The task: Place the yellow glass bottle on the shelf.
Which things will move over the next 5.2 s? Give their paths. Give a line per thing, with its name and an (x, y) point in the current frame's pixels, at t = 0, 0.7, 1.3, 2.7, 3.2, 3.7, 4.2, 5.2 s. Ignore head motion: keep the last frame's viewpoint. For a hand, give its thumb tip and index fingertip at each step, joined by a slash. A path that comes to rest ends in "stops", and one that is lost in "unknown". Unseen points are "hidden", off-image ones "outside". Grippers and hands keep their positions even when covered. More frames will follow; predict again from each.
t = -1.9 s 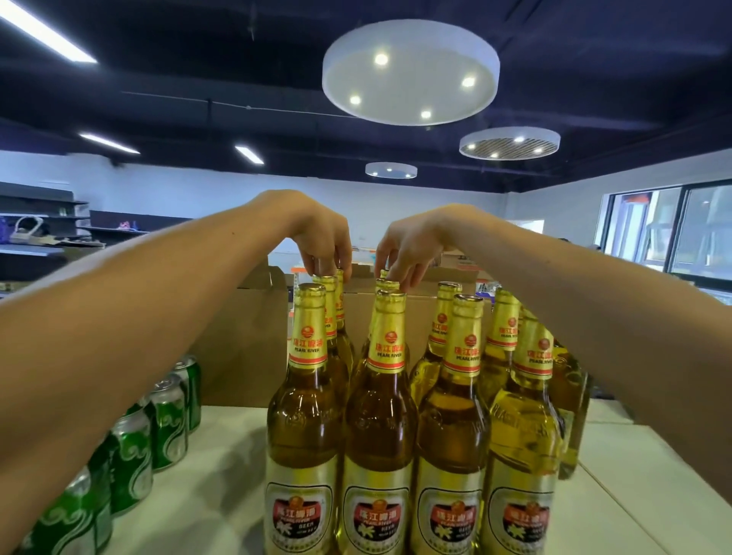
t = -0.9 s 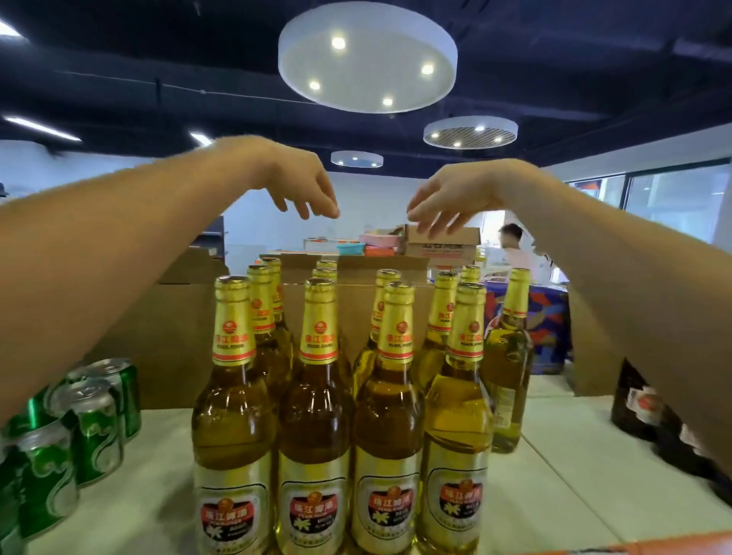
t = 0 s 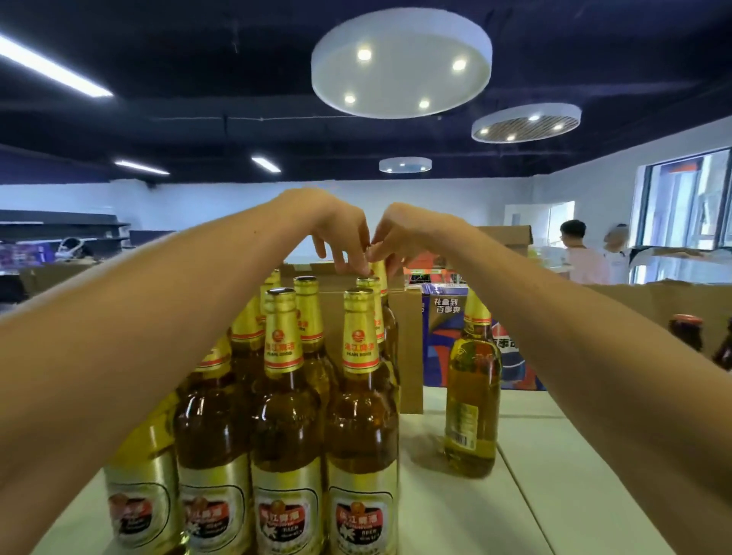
yellow glass beer bottle: (383, 343) (340, 351) (338, 343) (338, 343) hidden hidden hidden hidden
yellow glass beer bottle: (474, 383) (474, 383) (473, 379) (388, 349) (405, 332) hidden hidden hidden
left hand: (367, 273)/(362, 259) (296, 281)/(308, 275) (272, 282)/(286, 283) (279, 281)/(286, 277) unknown
right hand: (367, 255)/(375, 258) (312, 278)/(321, 283) (473, 300)/(466, 292) (363, 288)/(366, 293) unknown

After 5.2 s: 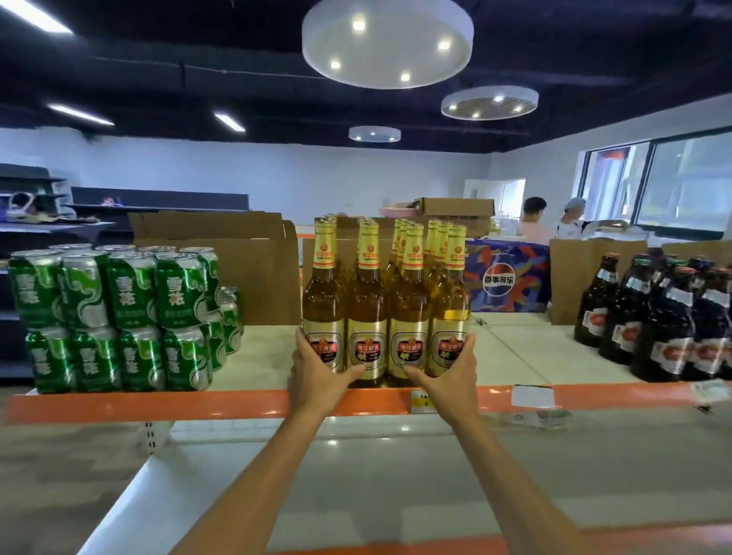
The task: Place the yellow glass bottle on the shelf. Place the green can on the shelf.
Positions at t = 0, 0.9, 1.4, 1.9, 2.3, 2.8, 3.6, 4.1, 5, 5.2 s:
green beer can: (37, 289) (37, 289) (37, 289) (37, 289) (37, 289) (37, 289) (25, 284) (14, 290) (30, 292) (32, 291)
green beer can: (181, 291) (181, 291) (181, 291) (181, 291) (181, 291) (181, 291) (155, 291) (94, 287) stops
left hand: (367, 363)/(299, 327) (371, 306)/(334, 240) (358, 310)/(350, 242) (269, 273)/(254, 205) (56, 291)/(30, 219) (4, 316)/outside (48, 320)/(45, 292) (59, 345)/(50, 318) (67, 374)/(57, 349) (65, 374)/(57, 350)
right hand: (397, 366)/(468, 329) (384, 316)/(431, 271) (346, 319)/(374, 251) (280, 298)/(305, 224) (139, 331)/(173, 255) (138, 304)/(173, 249) (155, 284)/(176, 256) outside/(8, 227) (11, 273)/(21, 247) (10, 271)/(24, 246)

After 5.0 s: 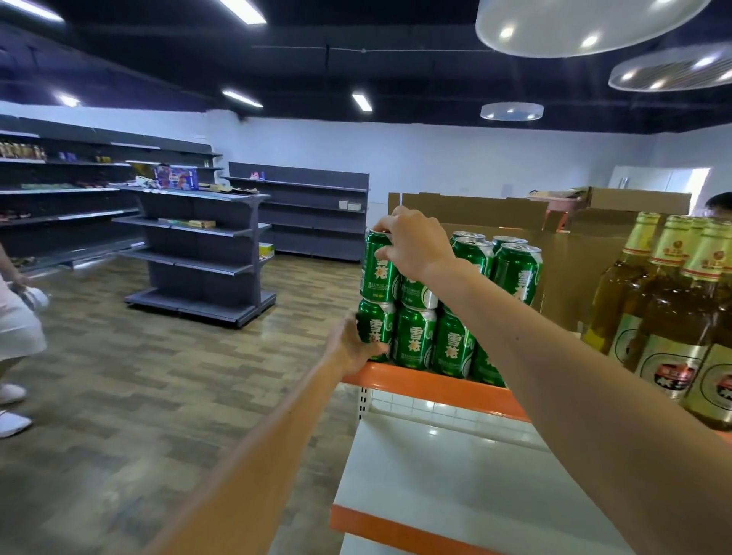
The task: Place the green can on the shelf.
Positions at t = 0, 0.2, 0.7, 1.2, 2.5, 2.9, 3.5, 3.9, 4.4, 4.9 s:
green beer can: (419, 286) (419, 286) (421, 273) (423, 274) (425, 266) stops
green beer can: (515, 276) (515, 276) (515, 276) (515, 276) (515, 276) (520, 286) (529, 287) (515, 290) stops
left hand: (388, 347)/(368, 320) (389, 347)/(369, 321) (386, 350)/(379, 324) (385, 350)/(376, 321) (465, 360)/(446, 353) (456, 357)/(435, 340) (530, 277)/(541, 242) (539, 275)/(535, 241) (534, 278)/(536, 250) (540, 272)/(537, 246)
right hand: (375, 249)/(376, 225) (374, 248)/(378, 224) (407, 254)/(422, 238) (424, 258)/(419, 236) (458, 254)/(465, 217) (499, 303)/(527, 277) (468, 363)/(505, 346) (475, 368)/(498, 346) (477, 368)/(498, 348) (488, 367)/(501, 340)

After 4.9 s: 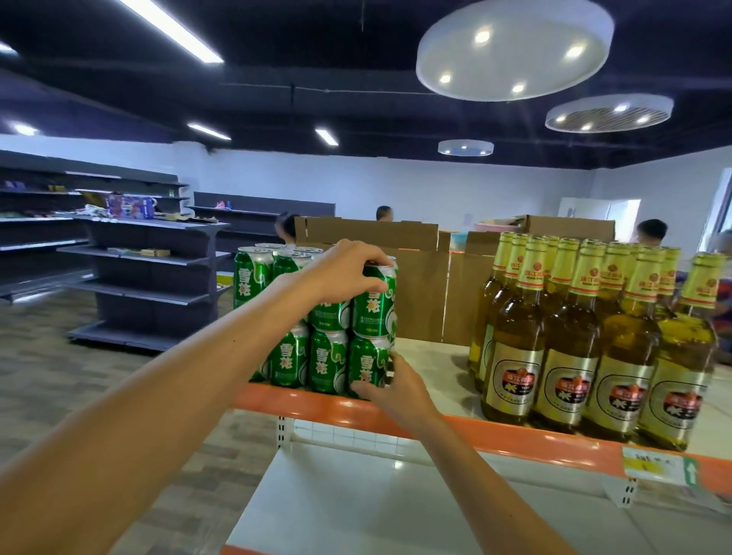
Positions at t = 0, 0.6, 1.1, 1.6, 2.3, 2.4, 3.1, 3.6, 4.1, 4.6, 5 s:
green beer can: hidden hidden hidden (265, 304) (299, 314) (300, 315) (300, 251) (355, 256) (394, 279) (393, 282) (399, 289)
left hand: (387, 285)/(390, 262) (275, 206)/(267, 231) (191, 209)/(190, 231) (249, 287)/(256, 282) (279, 317)/(295, 312) (278, 320)/(292, 312) (279, 258)/(280, 250) (325, 262)/(343, 254) (365, 284)/(374, 277) (364, 284)/(366, 273) (364, 297)/(395, 288)
right hand: (352, 380)/(372, 353) (335, 206)/(338, 191) (221, 205)/(260, 209) (206, 214)/(253, 226) (234, 240)/(272, 248) (249, 241)/(276, 246) (279, 230)/(301, 221) (328, 231)/(349, 224) (370, 250)/(393, 250) stops

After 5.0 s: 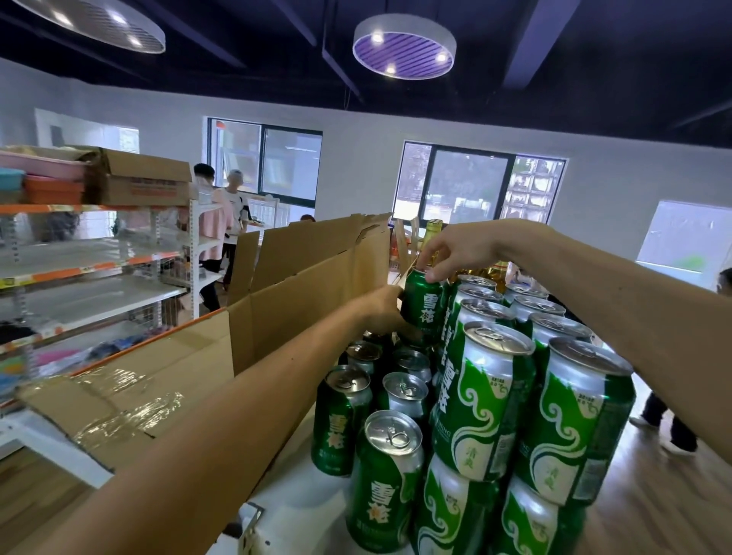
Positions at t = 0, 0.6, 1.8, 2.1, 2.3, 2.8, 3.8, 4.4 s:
green beer can: (378, 340) (380, 341) (415, 325) (414, 330) (414, 330) (414, 325) hidden hidden
green beer can: (364, 359) (364, 359) (364, 359) (364, 359) (364, 359) (362, 361) (404, 341) (411, 341)
left hand: (419, 337)/(413, 308) (386, 339)/(380, 326) (443, 293)/(424, 262) (432, 293)/(426, 273) (432, 292)/(426, 272) (374, 369)/(365, 352) (444, 316)/(394, 249) (430, 388)/(409, 369)
right hand: (423, 276)/(418, 268) (424, 276)/(420, 266) (411, 322)/(411, 269) (414, 320)/(414, 273) (413, 317)/(414, 277) (402, 297)/(413, 267) (395, 290)/(400, 272) (398, 305)/(405, 288)

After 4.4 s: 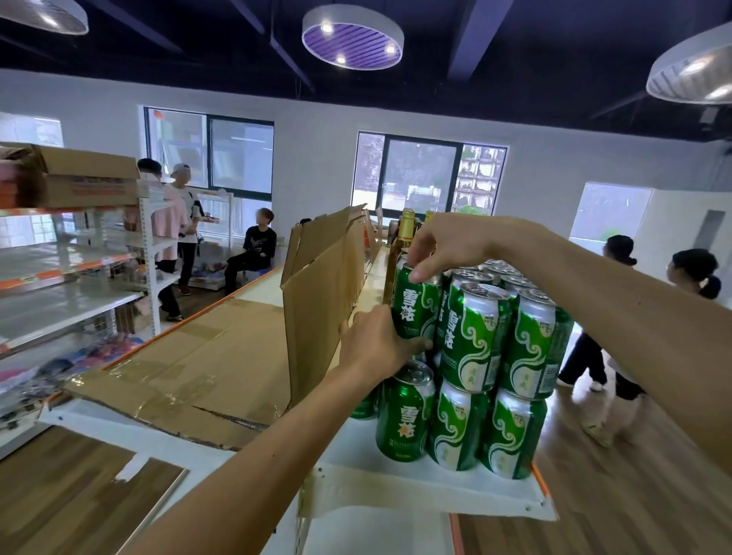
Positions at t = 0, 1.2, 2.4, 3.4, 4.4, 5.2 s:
green beer can: (365, 400) (356, 337) (417, 327) stops
left hand: (433, 339)/(416, 327) (374, 368)/(352, 341) (452, 445)/(387, 349) (446, 434)/(408, 365) (445, 381)/(412, 319) (457, 442)/(404, 346)
right hand: (406, 277)/(407, 265) (351, 313)/(338, 289) (440, 305)/(450, 240) (449, 347)/(486, 286) (462, 356)/(520, 298) (444, 418)/(521, 356)

